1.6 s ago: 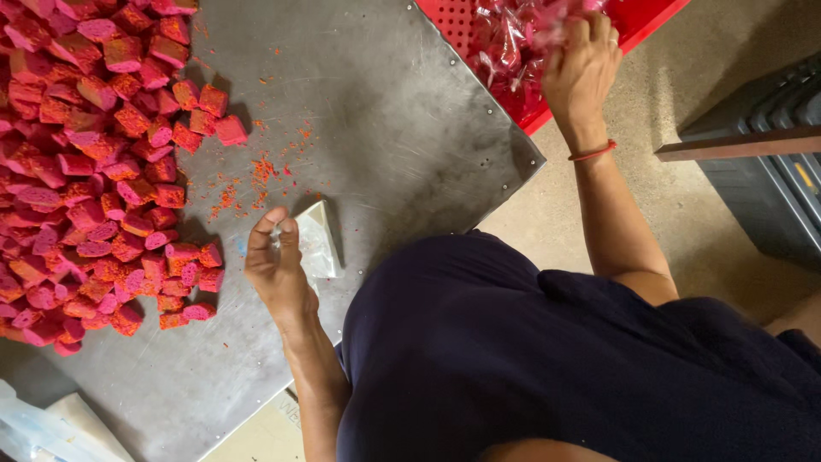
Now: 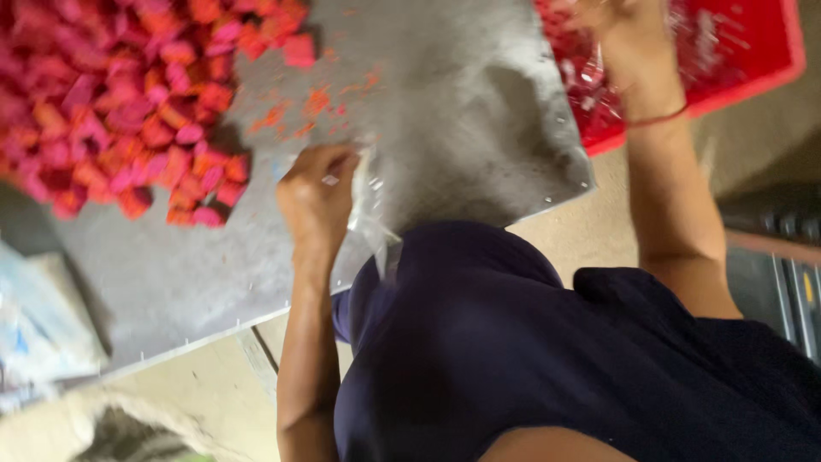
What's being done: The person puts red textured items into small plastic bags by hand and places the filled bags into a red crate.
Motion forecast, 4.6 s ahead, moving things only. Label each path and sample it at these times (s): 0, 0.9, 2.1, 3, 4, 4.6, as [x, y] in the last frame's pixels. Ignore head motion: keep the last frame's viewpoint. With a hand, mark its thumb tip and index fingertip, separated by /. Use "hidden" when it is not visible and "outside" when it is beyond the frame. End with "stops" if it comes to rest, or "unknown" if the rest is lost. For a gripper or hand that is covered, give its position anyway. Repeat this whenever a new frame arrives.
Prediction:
small clear plastic bag: [368, 205] [268, 176] [182, 225] [270, 115] [292, 96] [310, 80]
handful of red textured pieces: [282, 35] [282, 35] [261, 32] [275, 112] [299, 103] [317, 96]
left hand: [352, 160]/[344, 155] [265, 218]/[270, 219] [218, 243]/[183, 230] [301, 123]/[261, 90] [266, 111]/[255, 106] [284, 76]/[273, 73]
right hand: outside [306, 147]/[316, 145] [259, 55]/[248, 27] [277, 86]/[264, 98] [285, 62]/[301, 64] [333, 54]/[341, 63]

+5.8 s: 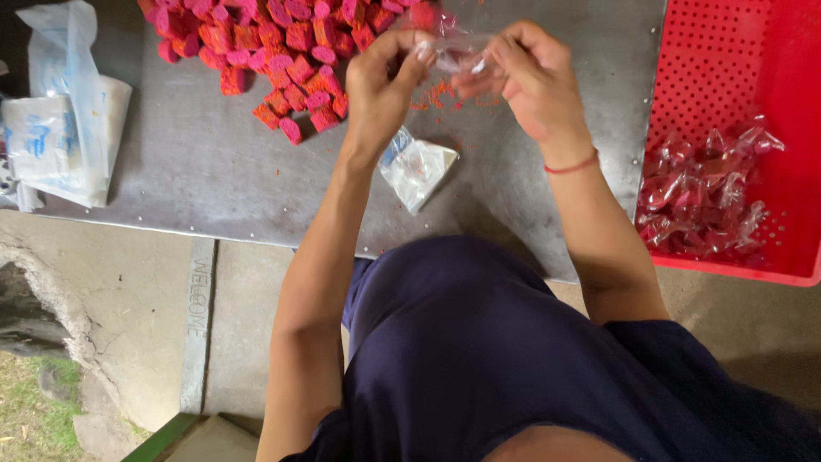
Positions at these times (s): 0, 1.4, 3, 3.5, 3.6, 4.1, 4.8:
small clear plastic bag: [449, 49] [456, 119] hidden hidden hidden hidden hidden
handful of red textured pieces: [430, 21] [457, 129] hidden hidden hidden hidden hidden
left hand: [424, 62]/[422, 58] [440, 92]/[442, 82] [404, 144]/[405, 144] [417, 146]/[419, 125] [409, 137]/[406, 113] [403, 142]/[401, 140] [408, 153]/[412, 142]
right hand: [501, 46]/[497, 57] [469, 88]/[451, 81] unknown

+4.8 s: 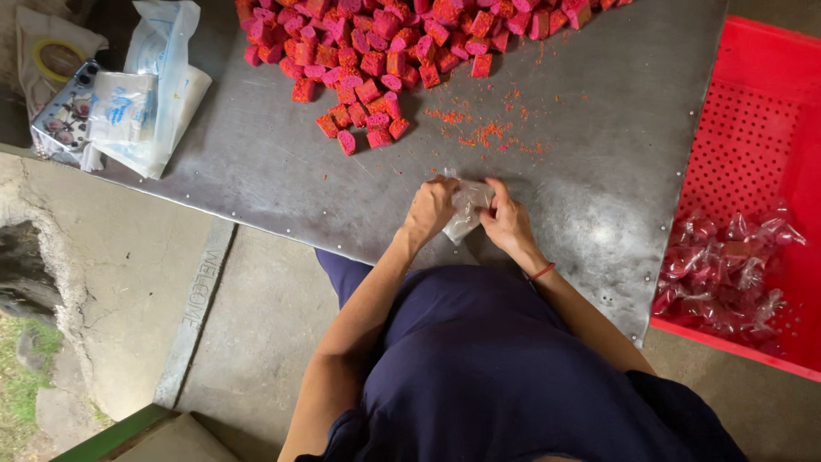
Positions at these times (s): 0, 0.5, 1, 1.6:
left hand: [454, 195]/[459, 187] [463, 214]/[464, 205] [457, 219]/[458, 211] [462, 215]/[462, 207]

